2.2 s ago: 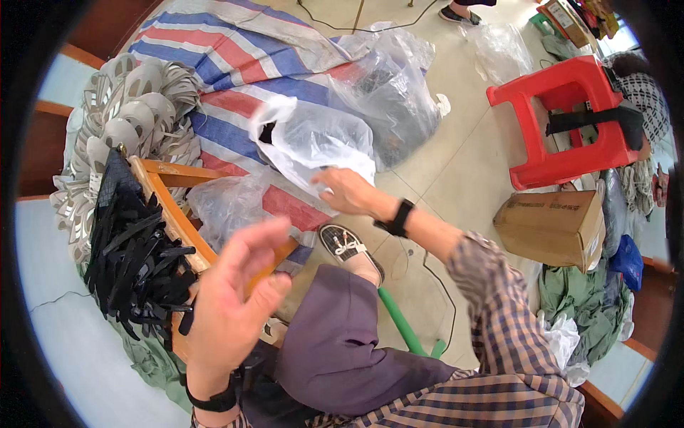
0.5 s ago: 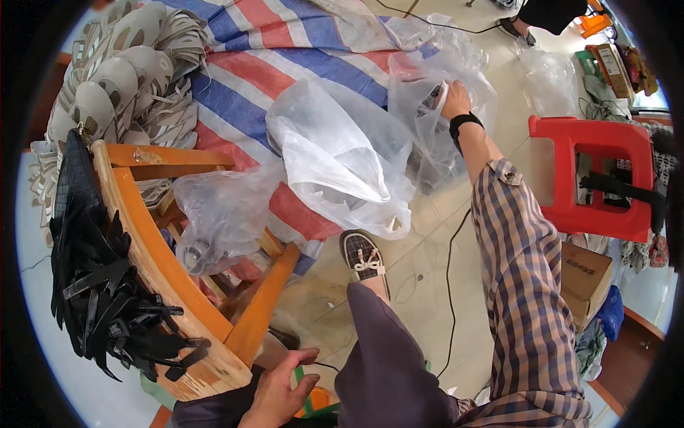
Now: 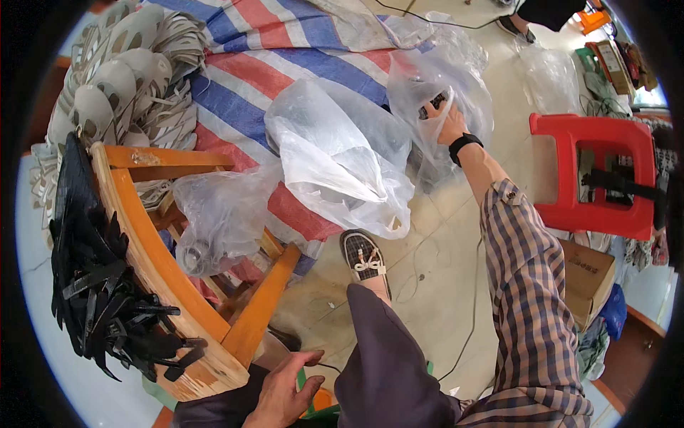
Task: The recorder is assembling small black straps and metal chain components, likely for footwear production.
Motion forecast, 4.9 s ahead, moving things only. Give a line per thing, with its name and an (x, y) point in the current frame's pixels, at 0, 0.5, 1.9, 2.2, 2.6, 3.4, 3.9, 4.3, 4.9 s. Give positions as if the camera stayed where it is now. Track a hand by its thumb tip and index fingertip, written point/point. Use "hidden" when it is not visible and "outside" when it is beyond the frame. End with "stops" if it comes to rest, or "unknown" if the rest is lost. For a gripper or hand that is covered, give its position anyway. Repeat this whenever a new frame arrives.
handful of metal chain buckles: hidden hidden (438, 106) (469, 120) (471, 228) (181, 362) (162, 338) (175, 365) (175, 365)
left hand: (321, 380)/(318, 355) (324, 379)/(323, 356) (329, 380)/(327, 354) (331, 384)/(329, 360) (283, 404)/(263, 409) (160, 320)/(115, 300) (153, 403)/(127, 382) (183, 418)/(166, 404) outside/(241, 426)
right hand: (426, 124)/(427, 107) (428, 129)/(431, 114) (435, 90)/(436, 94) (464, 106)/(463, 114) (457, 204)/(456, 209) (184, 371)/(166, 347) (176, 341)/(157, 335) (156, 350)/(141, 322) (314, 248)/(306, 229)

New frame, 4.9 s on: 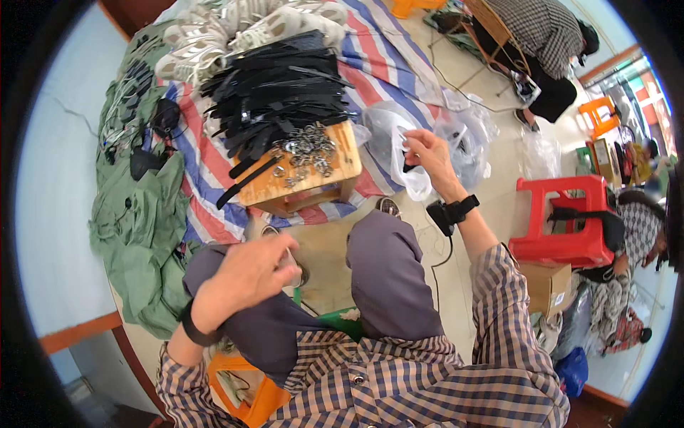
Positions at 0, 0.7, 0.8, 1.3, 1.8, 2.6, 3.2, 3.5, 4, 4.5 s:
handful of metal chain buckles: hidden hidden hidden hidden hidden (459, 152) (464, 150) (470, 159) (334, 137) (296, 143)
left hand: (291, 268)/(288, 249) (339, 293)/(345, 272) (338, 288)/(344, 268) (330, 284)/(332, 269) (333, 283)/(336, 268) (336, 287)/(338, 272) (334, 286)/(339, 270) (339, 290)/(343, 269) (294, 229)/(285, 212) (267, 187)/(260, 172)
right hand: (408, 142)/(404, 138) (463, 150)/(461, 148) (463, 156)/(462, 154) (450, 156)/(460, 146) (449, 167)/(450, 166) (454, 150)/(460, 150) (463, 141)/(465, 147) (470, 150)/(469, 158) (326, 142)/(333, 138) (292, 149)/(292, 132)

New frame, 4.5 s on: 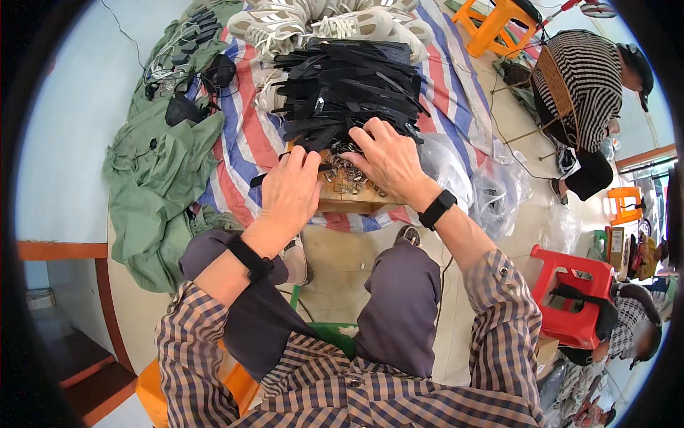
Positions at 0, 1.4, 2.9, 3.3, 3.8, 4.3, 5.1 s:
black strap: (260, 180) (260, 180) (260, 180) (260, 180) (260, 180) (260, 180) (300, 168)
left hand: (314, 183)/(313, 165) (354, 181)/(342, 175) (227, 287)/(224, 268) (214, 305)/(215, 291) (213, 309)/(213, 295) (224, 285)/(223, 275) (281, 179)/(274, 159)
right hand: (352, 154)/(358, 137) (420, 222)/(419, 229) (353, 250)/(355, 247) (313, 254)/(311, 246) (317, 254)/(316, 251) (329, 274)/(335, 267) (444, 133)/(443, 131)

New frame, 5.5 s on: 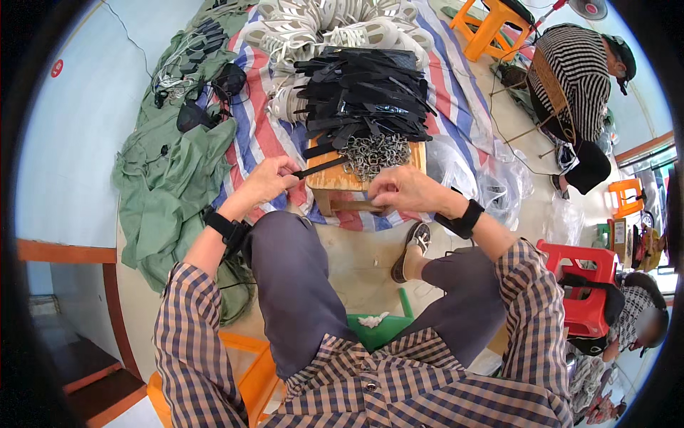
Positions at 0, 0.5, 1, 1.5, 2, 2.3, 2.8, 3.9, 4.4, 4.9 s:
black strap: (317, 168) (305, 156) (314, 296) (372, 319) (389, 318) (343, 296) (371, 300) (342, 306) (347, 315) (405, 299)
metal chain buckle: hidden hidden hidden (409, 330) (391, 358) (396, 324) (372, 327) hidden hidden (405, 314)
left hand: (296, 181)/(297, 175) (279, 174)/(283, 170) (287, 317)/(291, 310) (354, 332)/(357, 308) (388, 352)/(400, 337) (352, 324)/(356, 323) (368, 327)/(365, 325) (348, 311)/(343, 310) (358, 315)/(351, 306) (388, 318)/(391, 307)
right hand: (376, 201)/(375, 195) (388, 171)/(386, 170) (581, 200)/(579, 199) (412, 335)/(418, 309) (395, 350)/(383, 343) (406, 327)/(394, 309) (379, 338)/(379, 325) (363, 323)/(362, 316) (368, 316)/(363, 314) (414, 315)/(405, 304)

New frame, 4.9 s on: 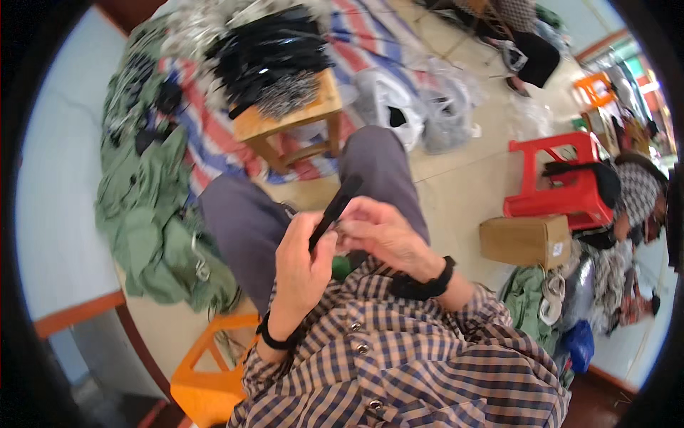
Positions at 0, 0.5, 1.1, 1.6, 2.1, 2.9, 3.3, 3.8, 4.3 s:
black strap: (335, 211) (322, 221) (333, 230) (329, 241) (327, 246) (308, 263) (307, 261) (299, 242) (296, 235)
metal chain buckle: (340, 225) (344, 220) (357, 222) (344, 224) (338, 236) (327, 247) (325, 246) (332, 227) (315, 250)
left hand: (321, 232)/(320, 221) (310, 246)/(316, 228) (313, 255)/(317, 225) (317, 253)/(322, 237) (313, 253)/(318, 248) (322, 256)/(321, 255) (322, 254)/(319, 257) (303, 250)/(301, 249) (309, 249)/(303, 245)
right hand: (348, 223)/(337, 217) (353, 219)/(343, 204) (360, 232)/(353, 211) (353, 227)/(345, 211) (346, 238)/(335, 227) (336, 255)/(323, 239) (337, 248)/(325, 236) (342, 228)/(330, 215) (333, 247)/(323, 229)

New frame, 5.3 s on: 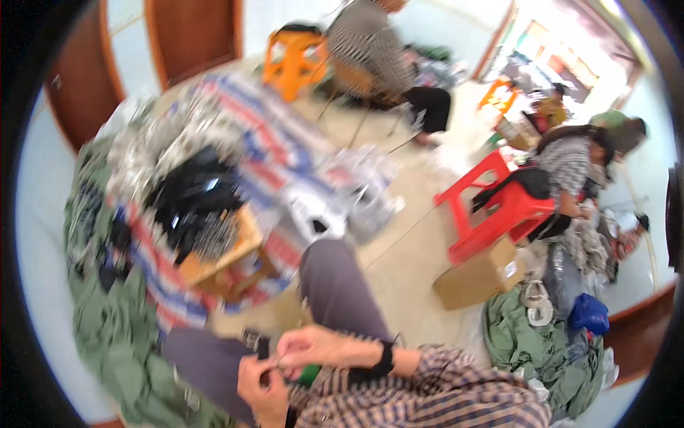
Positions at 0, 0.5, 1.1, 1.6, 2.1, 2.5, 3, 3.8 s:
black strap: (263, 355) (257, 346) (256, 355) (267, 355) (271, 348) (272, 353) (276, 359) (254, 368)
metal chain buckle: hidden hidden hidden hidden (287, 343) (285, 354) (288, 338) (339, 216)
left hand: (268, 364)/(270, 363) (264, 354)/(262, 353) (264, 352)/(269, 347) (278, 356)/(277, 364) (271, 356)/(278, 346) (281, 356)/(282, 353) (277, 363)/(275, 337) (248, 356)/(250, 348)
right hand: (285, 361)/(283, 361) (274, 355)/(280, 351) (284, 366)/(276, 354) (296, 366)/(287, 354) (298, 347)/(290, 333) (293, 359)/(285, 347) (295, 339)/(291, 337) (346, 212)/(344, 215)

